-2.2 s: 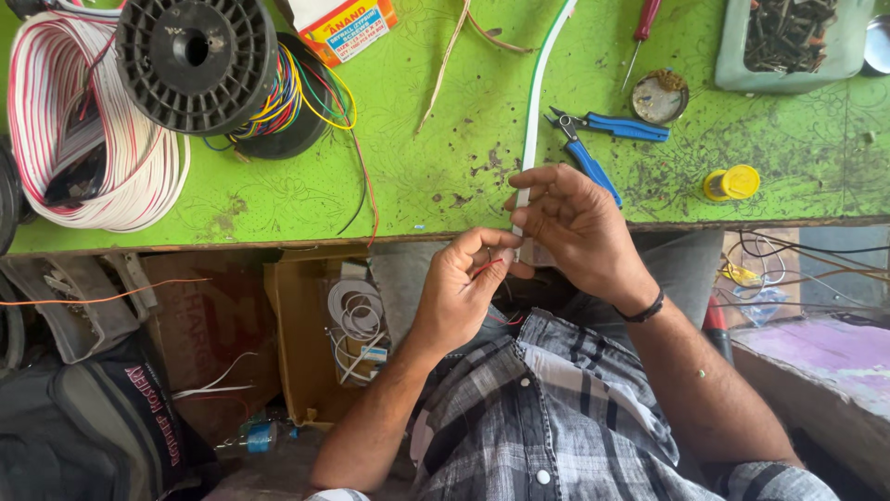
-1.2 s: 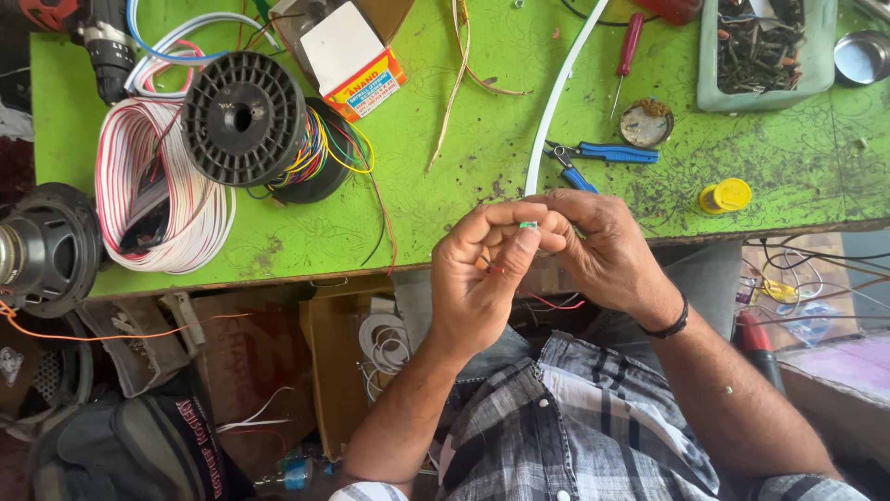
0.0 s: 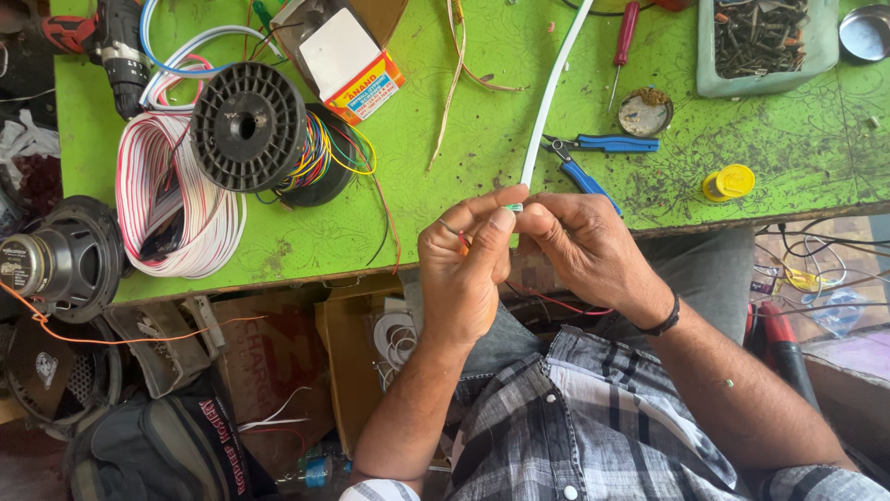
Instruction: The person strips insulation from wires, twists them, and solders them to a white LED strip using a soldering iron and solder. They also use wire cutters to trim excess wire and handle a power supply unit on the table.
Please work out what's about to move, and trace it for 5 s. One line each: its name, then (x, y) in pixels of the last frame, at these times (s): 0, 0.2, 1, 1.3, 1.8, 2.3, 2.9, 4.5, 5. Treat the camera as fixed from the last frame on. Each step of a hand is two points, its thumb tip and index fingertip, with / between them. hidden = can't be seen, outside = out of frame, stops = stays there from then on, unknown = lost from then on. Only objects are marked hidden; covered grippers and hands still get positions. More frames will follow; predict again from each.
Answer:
white and green LED strip: (549, 90) (555, 82) (566, 55) (566, 53) (533, 109) (525, 97) stops
short thin red wire: (545, 298) (549, 297) (558, 295) (557, 300) (472, 302) (407, 304) hidden hidden hidden
left hand: (504, 218)/(518, 194) (506, 213)/(520, 189) (520, 204)/(533, 173) (518, 210)/(535, 182) (515, 259)/(503, 245) (418, 303)/(464, 308) (516, 163)/(514, 166) (451, 231)/(447, 236) (455, 249)/(454, 256)
right hand: (522, 215)/(515, 229) (527, 214)/(516, 227) (533, 202)/(526, 214) (533, 202)/(521, 204) (522, 207)/(529, 165) (502, 301)/(487, 286) (713, 45)/(728, 16) outside unknown

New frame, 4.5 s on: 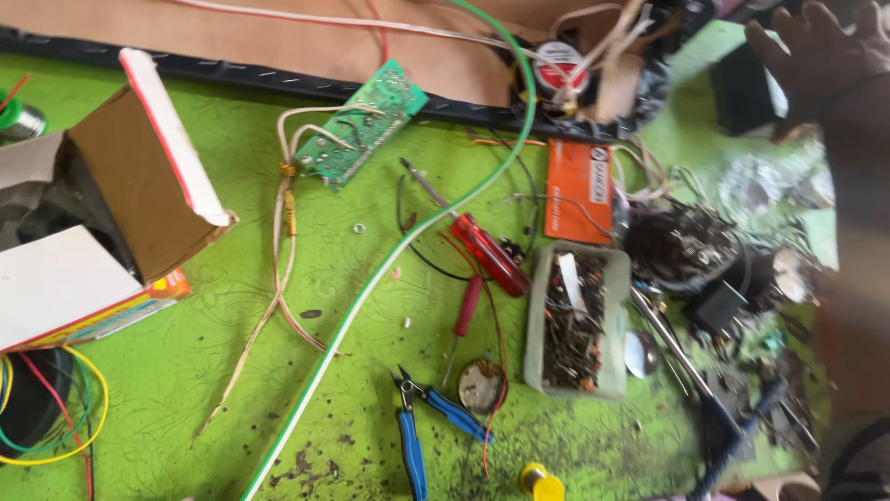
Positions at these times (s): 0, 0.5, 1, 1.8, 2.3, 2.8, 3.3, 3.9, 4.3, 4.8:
black power supply unit: (748, 90) hidden hidden outside (521, 441) (616, 319) (744, 309) (505, 246) (489, 221) (499, 251)
red power supply lead: hidden hidden hidden hidden hidden (434, 155) (535, 76) (300, 382) (287, 361) (231, 344)
left hand: (221, 430)/(214, 434) (217, 479)/(215, 485) (226, 456)/(223, 456) (269, 425)/(380, 378) (455, 416)/(442, 319) (590, 355)/(512, 263) (502, 155)/(493, 72) (257, 468)/(285, 457) (226, 432)/(259, 426) (146, 391)/(161, 383)

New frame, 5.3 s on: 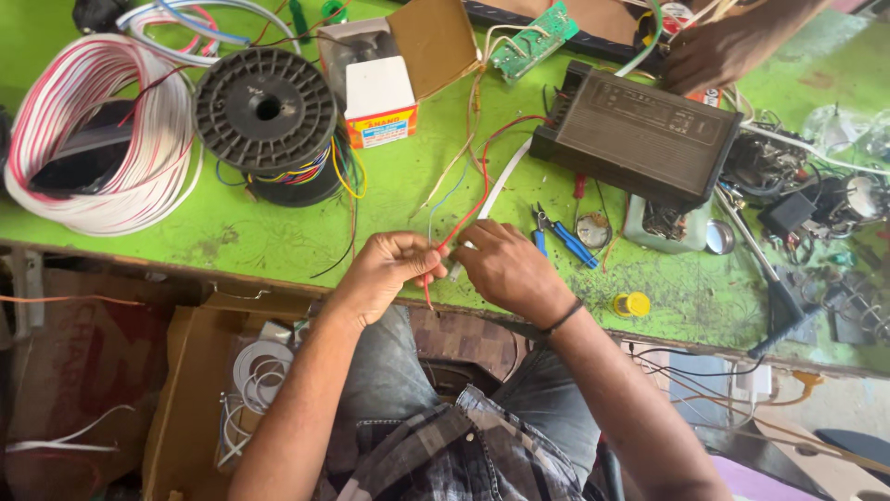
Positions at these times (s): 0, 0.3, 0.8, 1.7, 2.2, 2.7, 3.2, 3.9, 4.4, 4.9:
red power supply lead: (485, 188) (485, 184) (500, 185) (496, 189) (497, 192) (498, 185) (497, 204) (523, 202) (527, 204) (518, 202)
thin blue-grey lead: (456, 184) (456, 184) (472, 164) (479, 166) (473, 180) (468, 194) (463, 208) (484, 230) stops
left hand: (438, 256)/(444, 259) (451, 254)/(453, 255) (465, 246)/(455, 242) (446, 244)/(448, 250) (449, 243)/(451, 249) (466, 252)/(466, 255) (470, 282)/(468, 279) (531, 297)/(551, 292) (535, 310)/(546, 302) (528, 305)/(532, 294)
right hand: (469, 266)/(458, 254) (467, 280)/(459, 253) (513, 296)/(509, 276) outside outside (728, 350)/(737, 322) (470, 337)/(459, 313) (520, 327)/(525, 314) (543, 313)/(538, 315) (534, 316)/(539, 310)

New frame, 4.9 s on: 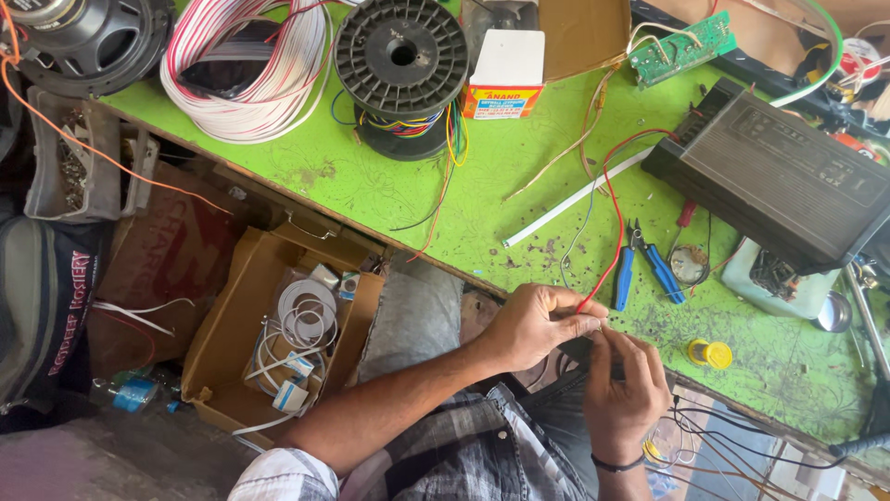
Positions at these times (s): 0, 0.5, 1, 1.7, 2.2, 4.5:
red power supply lead: (619, 216) (621, 227) (626, 260) (612, 235) (615, 239) (583, 199)
left hand: (596, 324)/(602, 315) (602, 333)/(610, 318) (589, 334)/(593, 321) (567, 321)/(573, 313) (574, 336)/(577, 326) (333, 321)/(325, 305)
right hand: (599, 338)/(606, 333) (606, 348)/(607, 353) (588, 353)/(598, 345) (574, 335)/(586, 329) (572, 355)/(582, 340) (648, 329)/(644, 338)

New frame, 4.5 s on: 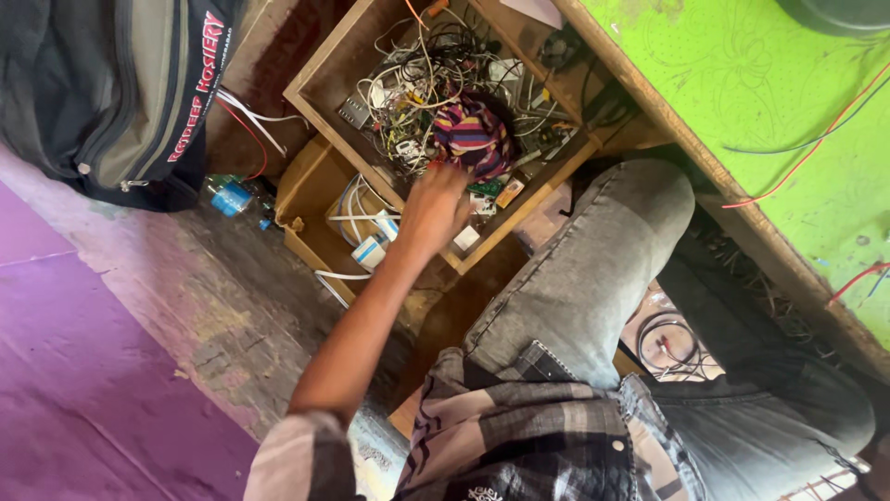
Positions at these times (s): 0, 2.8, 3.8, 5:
red power supply lead: (855, 281) (855, 281) (855, 281) outside
right hand: outside/(866, 381) outside (841, 302)/(821, 304) outside

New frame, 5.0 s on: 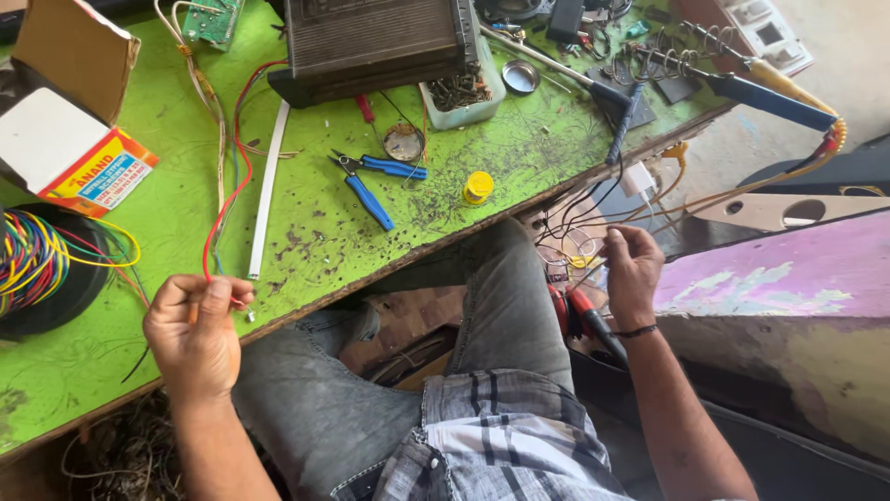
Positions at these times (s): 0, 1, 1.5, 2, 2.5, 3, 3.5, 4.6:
red power supply lead: (246, 174) (228, 189) (240, 177) (231, 222) (246, 196) stops
thin blue-grey lead: (231, 188) (231, 212) (232, 224) stops
white charger with cable: (637, 180) (637, 180) (636, 179) (641, 218) (248, 433) outside outside hidden
left hand: (220, 286)/(216, 286) (211, 276)/(211, 272) (196, 282)/(196, 292) (207, 268)/(158, 246) (242, 462)/(284, 408) (420, 466)/(402, 457) (178, 469)/outside (218, 297)/(196, 294)
right hand: (616, 232)/(610, 234) (283, 307)/(285, 290) (619, 196)/(657, 174) (615, 227)/(650, 219) (493, 422)/(461, 374) (383, 442)/(370, 435) (418, 295)/(413, 291) (254, 289)/(240, 270)

